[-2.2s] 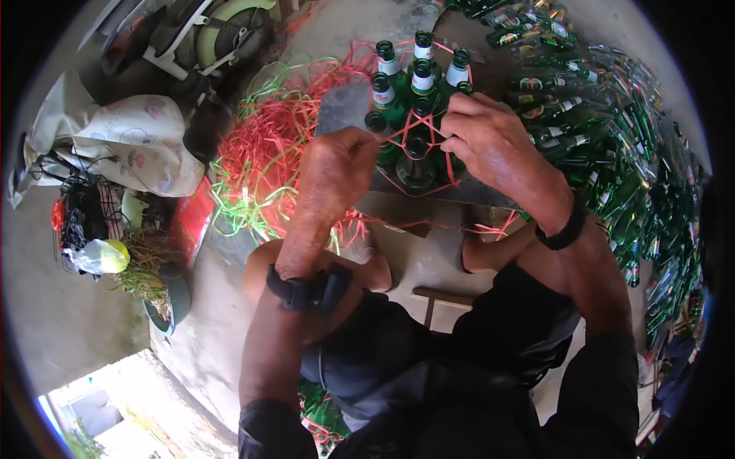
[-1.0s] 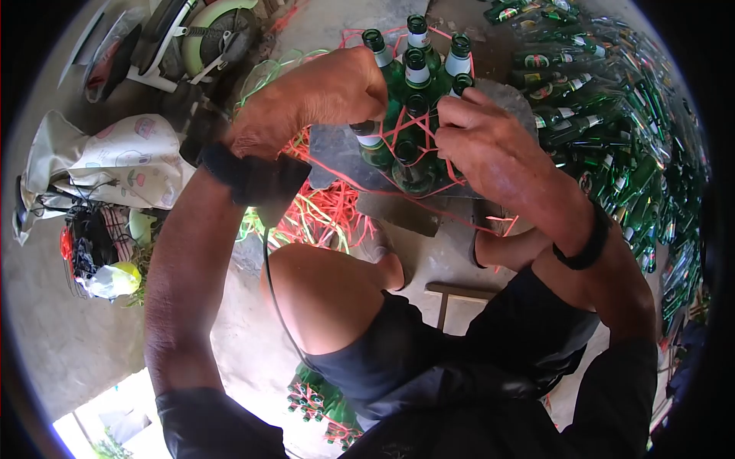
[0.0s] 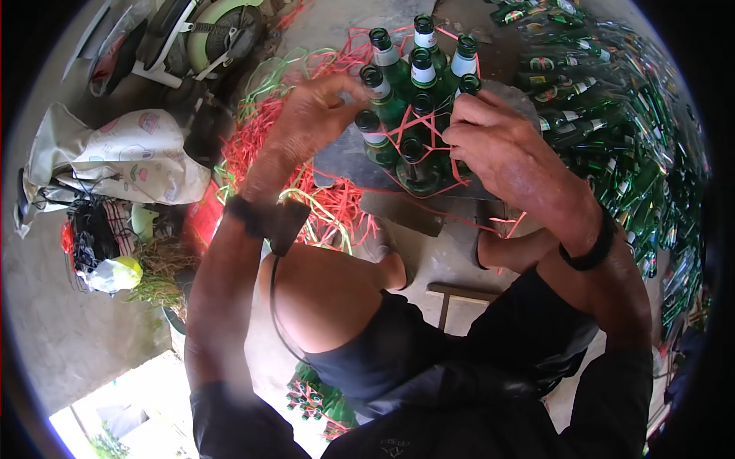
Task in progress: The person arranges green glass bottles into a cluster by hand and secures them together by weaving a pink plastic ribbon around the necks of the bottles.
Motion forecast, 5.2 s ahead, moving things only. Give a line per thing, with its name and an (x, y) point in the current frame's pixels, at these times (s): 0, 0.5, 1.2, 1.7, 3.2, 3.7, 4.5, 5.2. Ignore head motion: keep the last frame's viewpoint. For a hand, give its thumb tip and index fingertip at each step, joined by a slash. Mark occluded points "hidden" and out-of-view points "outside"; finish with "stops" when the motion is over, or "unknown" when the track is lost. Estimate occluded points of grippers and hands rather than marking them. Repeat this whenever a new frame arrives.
pink plastic ribbon: (415, 130) (419, 130) (429, 132) (433, 139) (410, 136) (406, 130) (420, 120) (422, 118)
left hand: (363, 108)/(372, 103) (358, 121)/(367, 124) (367, 134)/(377, 133) (378, 140)/(383, 138) (400, 126)/(402, 129) (403, 120)/(406, 125) stops
right hand: (464, 153)/(459, 146) (466, 151)/(461, 127) (484, 133)/(476, 111) (484, 117)/(471, 94) (416, 121)/(408, 120) (404, 118)/(412, 108) (449, 106)/(463, 107) (451, 81)/(447, 84)

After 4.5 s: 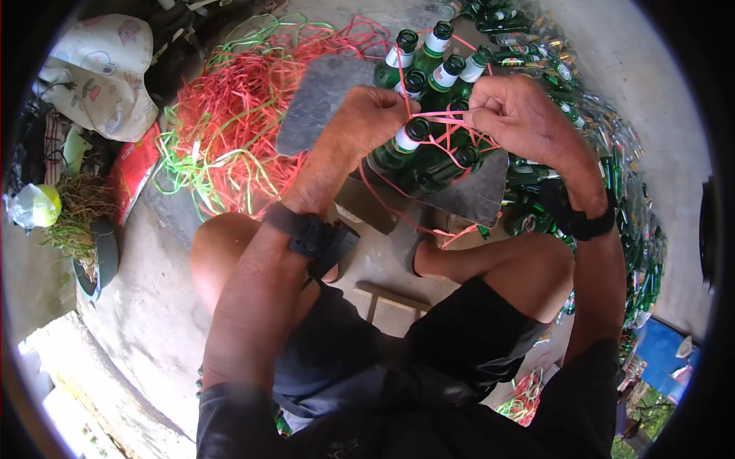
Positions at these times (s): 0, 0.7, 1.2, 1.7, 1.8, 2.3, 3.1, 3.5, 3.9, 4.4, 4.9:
left hand: (414, 108)/(410, 119) (415, 110)/(410, 120) (393, 103)/(391, 112) (388, 109)/(383, 106) (387, 106)/(384, 103) (387, 99)/(388, 100) (397, 102)/(393, 105) (395, 94)/(391, 99) (396, 91)/(399, 81) (408, 87)/(427, 70) (408, 83)/(428, 70)
right hand: (474, 115)/(487, 121) (479, 95)/(474, 96) (477, 101)/(463, 95) (478, 108)/(466, 105) (477, 109)/(469, 105) (479, 106)/(470, 99) (458, 162)/(471, 146) (460, 167)/(469, 148) (461, 167)/(473, 148) (462, 168)/(468, 146) (461, 168)/(465, 146)

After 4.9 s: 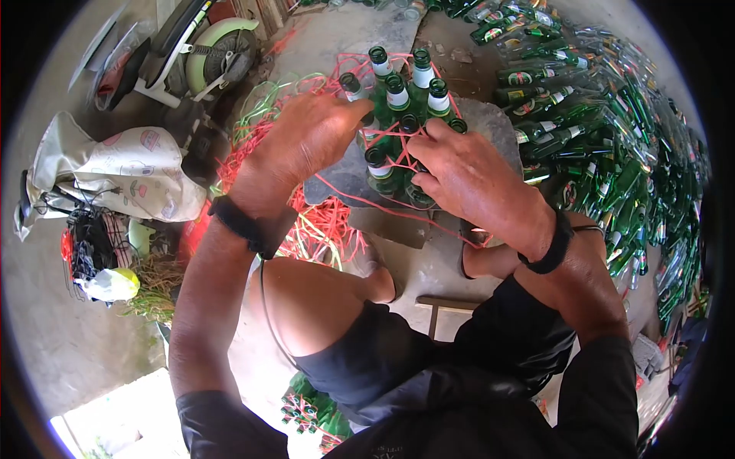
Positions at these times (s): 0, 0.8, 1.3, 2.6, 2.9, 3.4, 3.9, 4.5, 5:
pink plastic ribbon: (390, 137) (419, 133) (431, 126) (435, 121) (437, 118) (432, 125) (430, 125) (425, 127) (420, 125)
left hand: (354, 125)/(364, 106) (393, 147)/(383, 136) (409, 141)/(397, 134) (431, 138)/(419, 142) (425, 128)/(413, 128) (423, 124)/(409, 123) (416, 120)/(409, 118) (383, 135)/(383, 136) (383, 147)/(380, 146)
right hand: (425, 177)/(419, 156) (474, 142)/(463, 126) (480, 120)/(462, 97) (455, 89)/(446, 64) (462, 91)/(459, 73) (456, 127)/(453, 111) (458, 127)/(453, 110) (459, 130)/(453, 111) (450, 131)/(442, 112)

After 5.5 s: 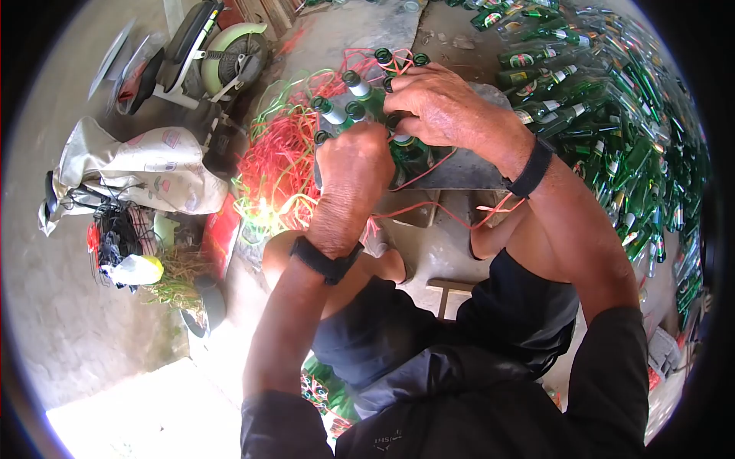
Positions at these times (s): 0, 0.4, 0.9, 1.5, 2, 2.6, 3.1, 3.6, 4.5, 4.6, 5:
pink plastic ribbon: (390, 124) (383, 140) (375, 145) (376, 146) (388, 145) (388, 146) (387, 149) (383, 149) (386, 136) (383, 136) (384, 129)
left hand: (377, 139)/(375, 145) (377, 149)/(382, 149) (383, 156)/(383, 135) (388, 157)/(384, 141) (395, 154)/(400, 150) (392, 146)/(408, 164) (394, 147)/(412, 164) (386, 150)/(409, 162) stops
right hand: (405, 125)/(401, 113) (404, 122)/(396, 106) (406, 124)/(397, 110) (406, 127)/(398, 110) (406, 125)/(397, 110) (396, 133)/(390, 137) (404, 135)/(400, 142) (396, 138)/(389, 138) (382, 98)/(374, 97) (376, 97)/(368, 95) (359, 86)/(367, 82)

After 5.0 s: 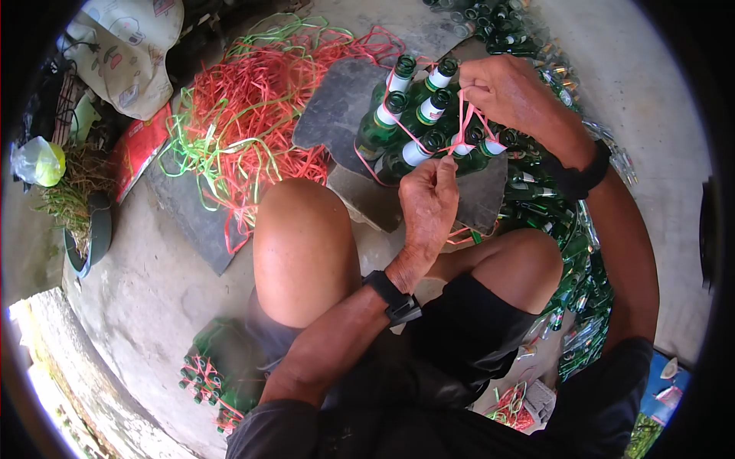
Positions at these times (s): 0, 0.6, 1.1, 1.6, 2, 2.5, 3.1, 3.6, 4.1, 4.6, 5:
pink plastic ribbon: (461, 135) (455, 129) (452, 126) (451, 126) (451, 128) (453, 135) (450, 136) (450, 135) (449, 143) stops
left hand: (447, 159)/(453, 174) (447, 160)/(455, 171) (448, 160)/(457, 169) (449, 163)/(458, 171) (450, 164)/(458, 171) (454, 160)/(462, 168) (449, 170)/(459, 178) (444, 176)/(455, 182) (449, 177)/(456, 186) (439, 188)/(448, 196) (445, 187)/(451, 198)
right hand: (472, 86)/(483, 89) (452, 82)/(450, 78) (447, 79)/(445, 78) (438, 79)/(439, 76) (438, 73)/(436, 73) (420, 68)/(429, 75) (439, 79)/(438, 87) (441, 72)/(458, 76) (440, 81)/(443, 88) (443, 84)/(444, 90) (464, 154)/(485, 158)

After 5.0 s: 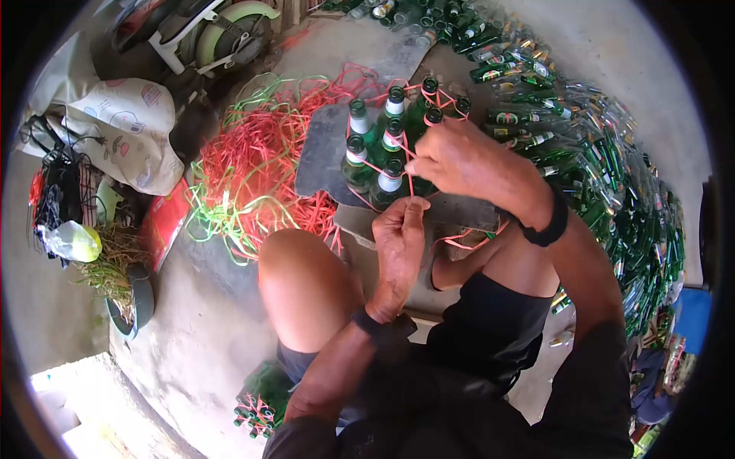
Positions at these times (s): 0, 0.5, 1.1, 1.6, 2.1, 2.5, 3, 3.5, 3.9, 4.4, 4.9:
left hand: (416, 201)/(427, 209) (418, 204)/(426, 216) (414, 180)/(423, 184) (405, 183)/(415, 188) (399, 190)/(406, 193) (401, 184)/(401, 191) (405, 159)/(395, 164) (391, 131)/(382, 133) (384, 137)/(375, 136) (370, 155)/(365, 158) (372, 159)/(373, 157)
right hand: (419, 169)/(441, 165) (416, 187)/(431, 192) (432, 202)/(445, 201) (425, 163)/(423, 146) (421, 161)/(425, 150) (423, 157)/(423, 152) (420, 158)/(418, 149) (420, 158)/(418, 149) (421, 157)/(420, 151) (423, 156)/(419, 149) (424, 151)/(418, 141)

